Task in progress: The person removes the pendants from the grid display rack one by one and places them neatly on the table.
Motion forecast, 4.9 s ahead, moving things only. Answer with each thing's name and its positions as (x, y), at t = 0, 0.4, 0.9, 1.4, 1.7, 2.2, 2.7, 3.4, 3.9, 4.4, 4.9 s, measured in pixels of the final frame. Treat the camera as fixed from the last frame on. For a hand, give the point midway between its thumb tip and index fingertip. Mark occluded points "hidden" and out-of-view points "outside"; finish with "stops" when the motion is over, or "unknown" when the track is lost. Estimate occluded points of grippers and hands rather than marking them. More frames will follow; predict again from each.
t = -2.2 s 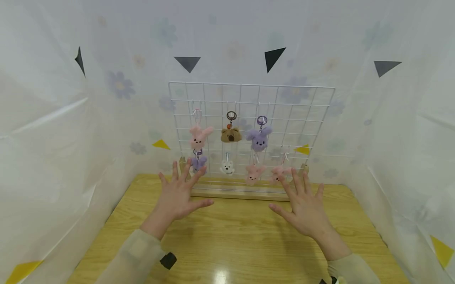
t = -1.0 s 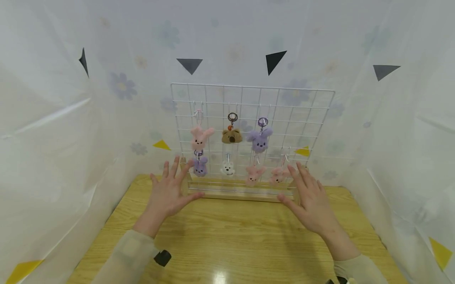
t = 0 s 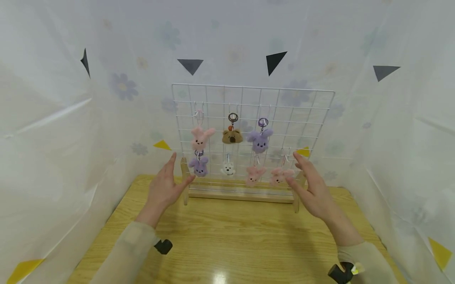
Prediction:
right hand: (293, 165) (291, 159) (288, 149) (284, 142) (282, 139) (278, 132) (273, 126) (268, 124) stops

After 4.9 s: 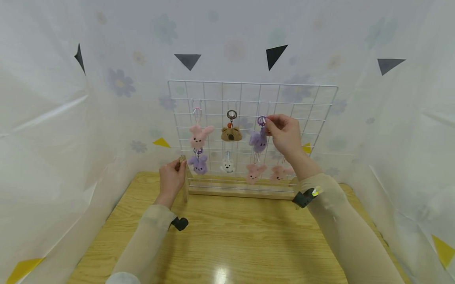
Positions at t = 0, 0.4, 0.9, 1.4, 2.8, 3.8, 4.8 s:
purple plush bunny keychain: (259, 141) (256, 140) (259, 142) (260, 143) (261, 146) (265, 156) (273, 173)
right hand: (266, 121) (265, 121) (266, 121) (268, 120) (269, 123) (273, 133) (284, 153)

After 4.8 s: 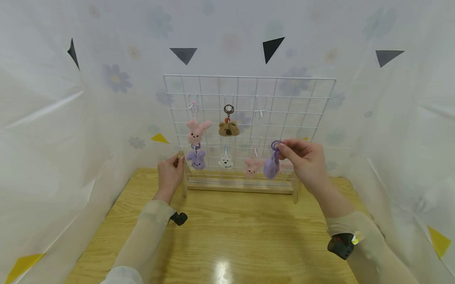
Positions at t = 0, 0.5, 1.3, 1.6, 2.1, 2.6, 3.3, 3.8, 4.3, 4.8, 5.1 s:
purple plush bunny keychain: (271, 168) (274, 177) (279, 190) (280, 198) (278, 207) (279, 212) (282, 225) (283, 225) (279, 218) (277, 214) (276, 214)
right hand: (281, 148) (284, 157) (290, 173) (289, 181) (289, 191) (290, 199) (294, 211) (293, 210) (289, 202) (284, 197) (282, 196)

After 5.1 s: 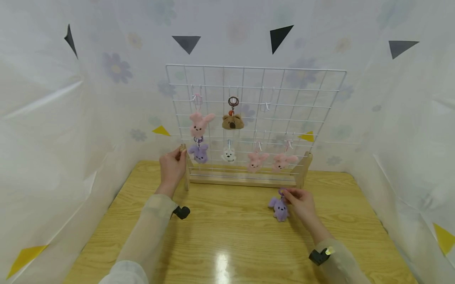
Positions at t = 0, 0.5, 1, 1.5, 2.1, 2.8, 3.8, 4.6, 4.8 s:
right hand: (286, 191) (282, 190) (278, 192) (282, 188) (279, 181) (277, 170) (270, 150) (256, 132) (251, 128)

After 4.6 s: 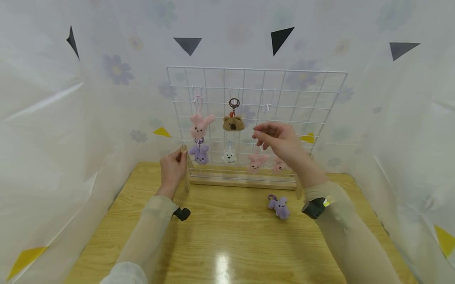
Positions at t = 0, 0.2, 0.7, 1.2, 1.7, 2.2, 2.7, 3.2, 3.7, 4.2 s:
right hand: (256, 133) (252, 129) (246, 118) (242, 109) (239, 106) stops

